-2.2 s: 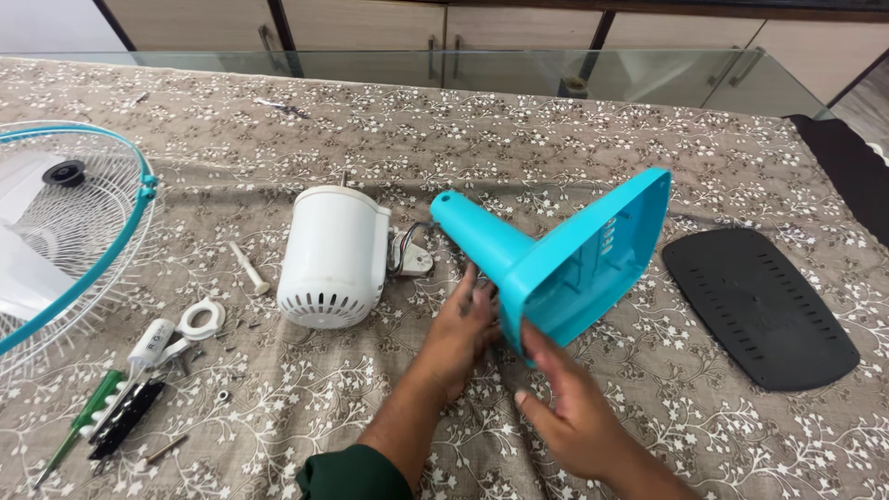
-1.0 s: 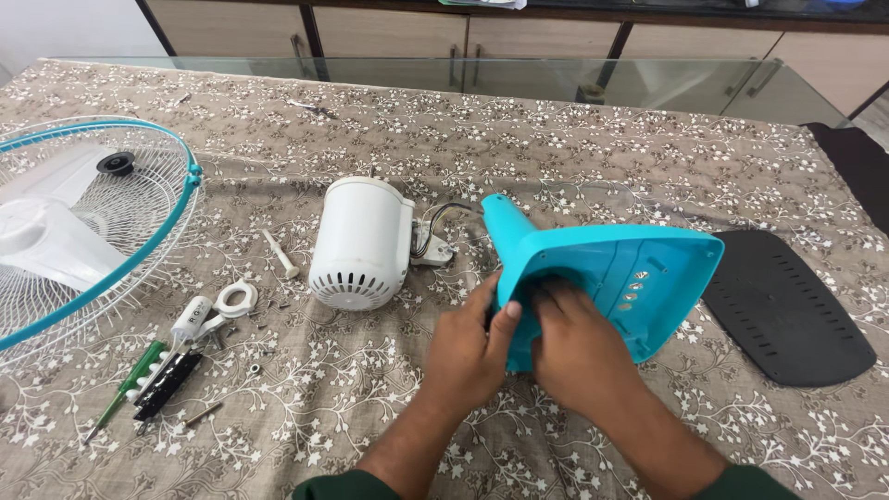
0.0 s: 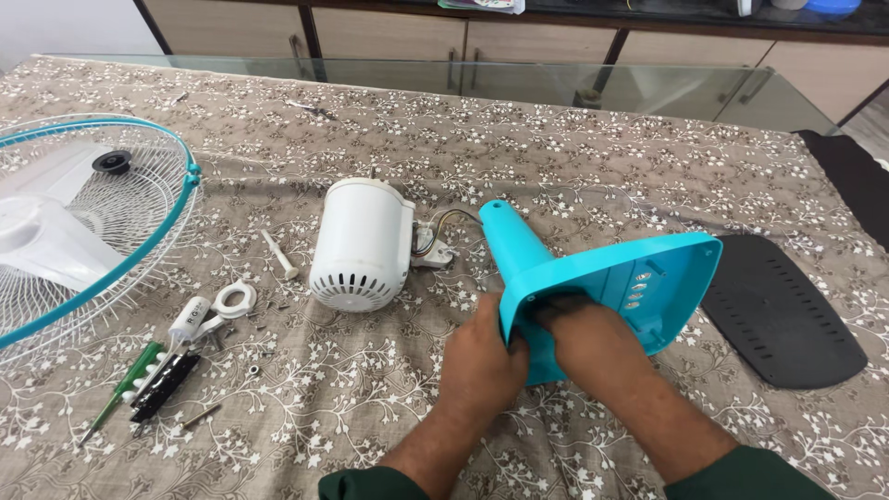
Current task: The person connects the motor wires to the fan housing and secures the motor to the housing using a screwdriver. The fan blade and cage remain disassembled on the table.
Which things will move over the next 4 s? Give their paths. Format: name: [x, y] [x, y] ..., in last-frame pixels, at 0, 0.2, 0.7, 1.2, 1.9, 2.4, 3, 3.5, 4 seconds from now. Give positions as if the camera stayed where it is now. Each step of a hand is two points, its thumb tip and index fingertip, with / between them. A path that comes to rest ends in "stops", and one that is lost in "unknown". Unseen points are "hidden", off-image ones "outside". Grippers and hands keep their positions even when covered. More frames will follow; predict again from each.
turquoise fan base housing: [586, 283] [587, 280] [551, 258] [560, 253] [578, 275] [576, 261] [604, 258] [611, 254] [612, 243]
white fan motor with wires: [363, 244] [363, 244] [363, 244] [363, 244] [363, 244] [363, 244] [363, 244] [355, 236] [343, 230]
left hand: [518, 339]/[503, 299] [526, 335]/[506, 307] [527, 318]/[494, 286] [540, 356]/[508, 297] [574, 392]/[542, 352] [599, 369]/[561, 326] [552, 356]/[540, 347] [435, 237]/[432, 236] [425, 254]/[437, 213]
right hand: [556, 333]/[536, 318] [560, 333]/[540, 321] [600, 372]/[594, 369] [559, 317]/[558, 292] [565, 355]/[567, 326] [598, 323]/[588, 310] [593, 311]/[618, 306] [602, 303]/[628, 308] [613, 292]/[638, 279]

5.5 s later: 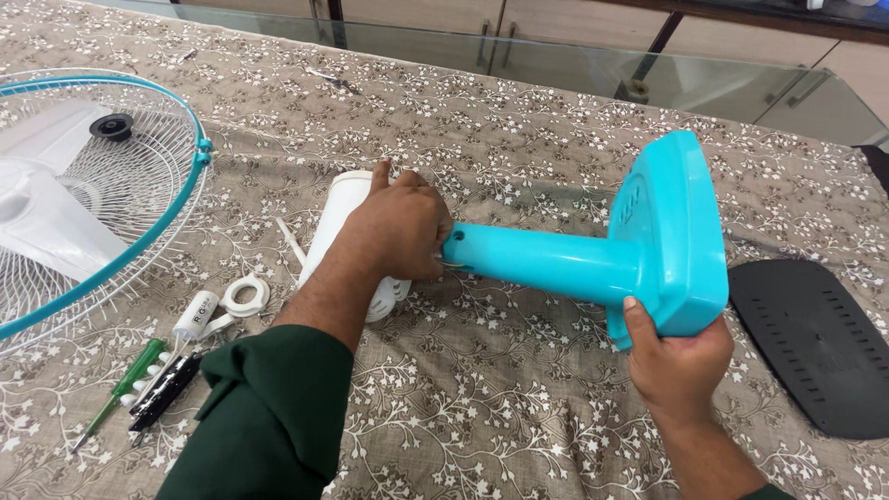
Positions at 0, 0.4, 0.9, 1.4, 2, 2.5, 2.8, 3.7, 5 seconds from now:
turquoise fan base housing: [628, 257] [624, 251] [616, 257] [623, 258] [685, 264] [705, 267] [702, 262] [695, 261] [695, 261]
white fan motor with wires: [347, 239] [346, 239] [364, 270] [368, 244] [423, 267] [446, 273] stops
left hand: [424, 266]/[425, 249] [426, 268]/[424, 254] [452, 225]/[419, 224] [393, 279]/[316, 215] [443, 293]/[360, 245] [465, 304]/[383, 256] [463, 302]/[380, 254] [206, 408]/[206, 385] [275, 396]/[260, 370]
right hand: [632, 300]/[669, 276] [617, 309]/[647, 284] [616, 344]/[636, 308] [613, 343]/[630, 326] [679, 321]/[748, 305] [700, 323]/[749, 303] [698, 326]/[733, 303] [439, 434]/[437, 427] [438, 415]/[403, 401]

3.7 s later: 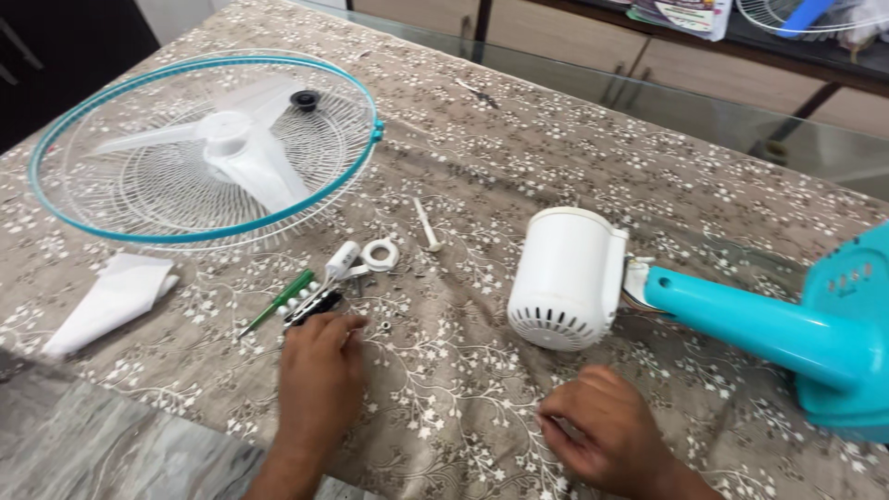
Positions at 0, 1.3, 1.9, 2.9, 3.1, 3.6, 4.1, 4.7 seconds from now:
turquoise fan base housing: [820, 333] [820, 333] [820, 333] [848, 330] [847, 329] [867, 339] [861, 335] [842, 321]
long metal bolt: hidden hidden hidden hidden hidden [738, 383] [759, 335] [679, 267]
left hand: [357, 336]/[360, 318] [404, 345]/[395, 320] [411, 346]/[410, 340] [580, 359]/[513, 267] [579, 362]/[513, 285] [676, 352]/[658, 360] [654, 305]/[656, 330] [655, 312]/[655, 310]
right hand: [545, 420]/[548, 411] [537, 406]/[514, 382] [637, 378]/[633, 371] [849, 348]/[797, 357] [851, 354]/[794, 360] [720, 386]/[712, 361] [738, 352]/[753, 342] [675, 285]/[692, 278]

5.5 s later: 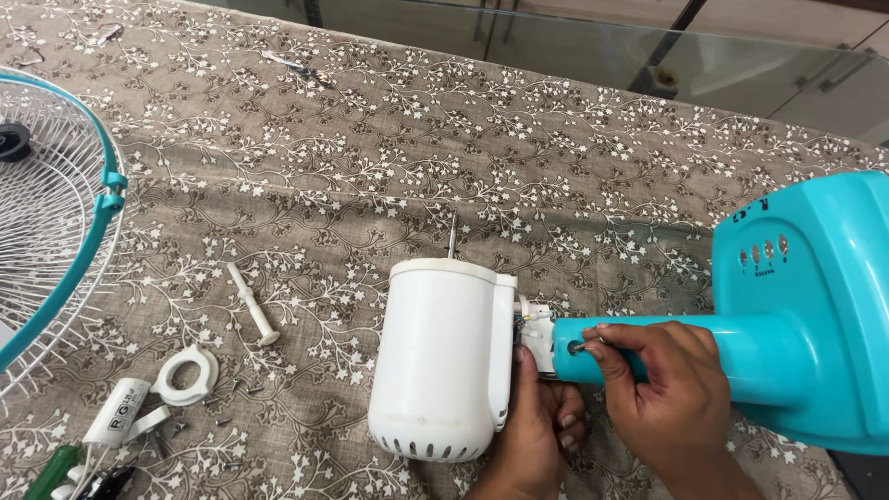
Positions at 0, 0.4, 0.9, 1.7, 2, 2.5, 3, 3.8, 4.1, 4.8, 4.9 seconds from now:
turquoise fan base housing: [771, 331] [771, 326] [771, 326] [779, 325] [783, 327] [795, 332] [767, 335] [753, 332] stops
long metal bolt: [585, 343] [575, 343] [571, 348] hidden hidden hidden [556, 345] stops
left hand: [518, 355]/[580, 366] [517, 358]/[557, 418] [538, 354]/[559, 402] [535, 353]/[578, 370] [534, 349]/[561, 374] [540, 345]/[559, 383] [533, 350]/[542, 405] [530, 388]/[587, 419] [572, 458]/[572, 415] [517, 485]/[521, 461] [482, 494]/[485, 472]
right hand: [590, 343]/[603, 335] [579, 340]/[595, 330] [582, 346]/[596, 336] [558, 377]/[569, 350] [559, 392]/[572, 349] [564, 425]/[585, 364] [580, 417]/[590, 360] [589, 458]/[589, 421] [581, 475]/[580, 463] [569, 486]/[571, 466] [566, 483]/[568, 465]

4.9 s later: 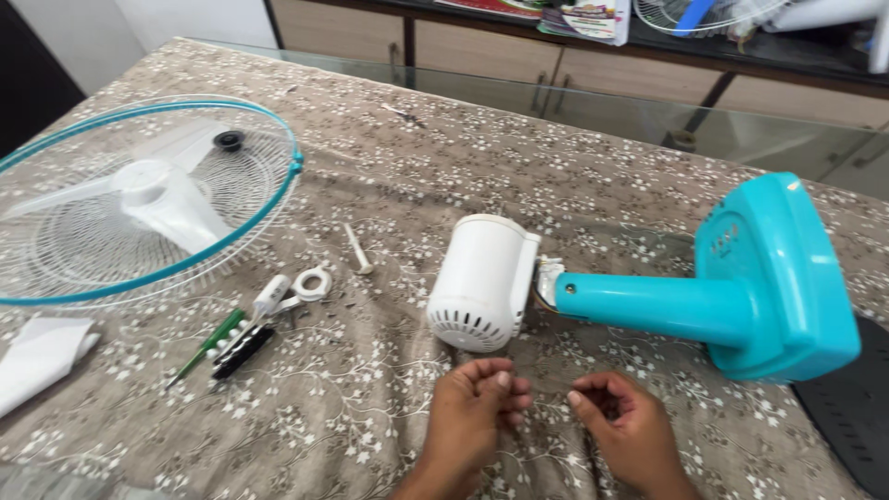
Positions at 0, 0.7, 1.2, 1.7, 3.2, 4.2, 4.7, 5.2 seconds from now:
green screwdriver: [210, 344] [210, 344] [210, 344] [210, 344] [207, 339] [669, 410] [671, 419] [670, 420]
black push-button switch with capacitor: [240, 347] [255, 338] [245, 355] stops
left hand: [505, 374]/[509, 367] [298, 366]/[284, 371] [358, 382]/[343, 378] [552, 366]/[564, 378] [182, 364]/[170, 360] [567, 382]/[580, 370] [570, 329]/[575, 330] [578, 324]/[567, 297]
right hand: [573, 400]/[575, 390] [525, 445]/[524, 372] [536, 440]/[540, 379] [585, 454]/[594, 401] [551, 437]/[561, 396] [683, 393]/[678, 389] [693, 420]/[686, 396] [692, 417]/[681, 398]

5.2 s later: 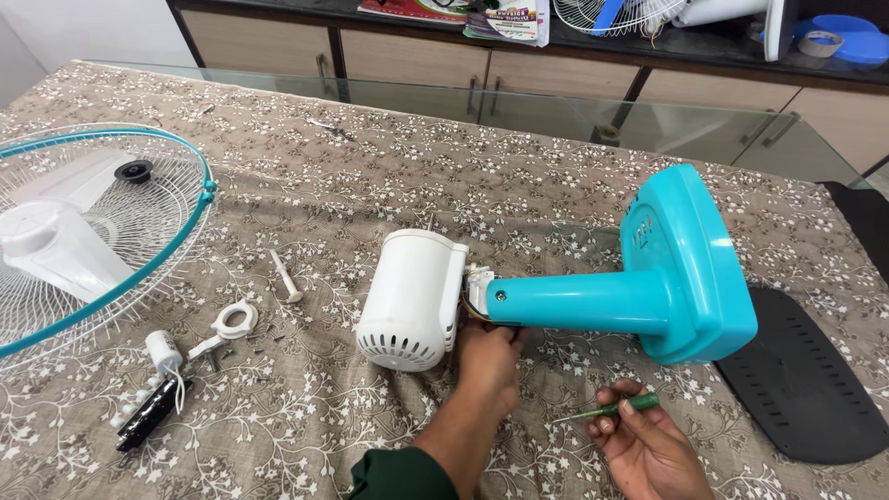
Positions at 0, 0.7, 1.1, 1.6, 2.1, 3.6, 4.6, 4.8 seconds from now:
green screwdriver: [613, 408] [615, 408] [606, 400] [541, 282] [552, 284] [547, 287] [551, 289] [559, 292]
left hand: [514, 327]/[502, 301] [505, 342]/[496, 304] [507, 342]/[498, 303] [504, 336]/[498, 304] [506, 335]/[495, 305] [504, 331]/[495, 304] [516, 332]/[511, 308] [519, 330]/[523, 321]
right hand: [628, 405]/[616, 387] [635, 407]/[620, 387] [617, 403]/[610, 382] [538, 287]/[544, 265] [552, 286]/[555, 267] [549, 289]/[552, 271] [553, 289]/[557, 272] [567, 290]/[566, 271]

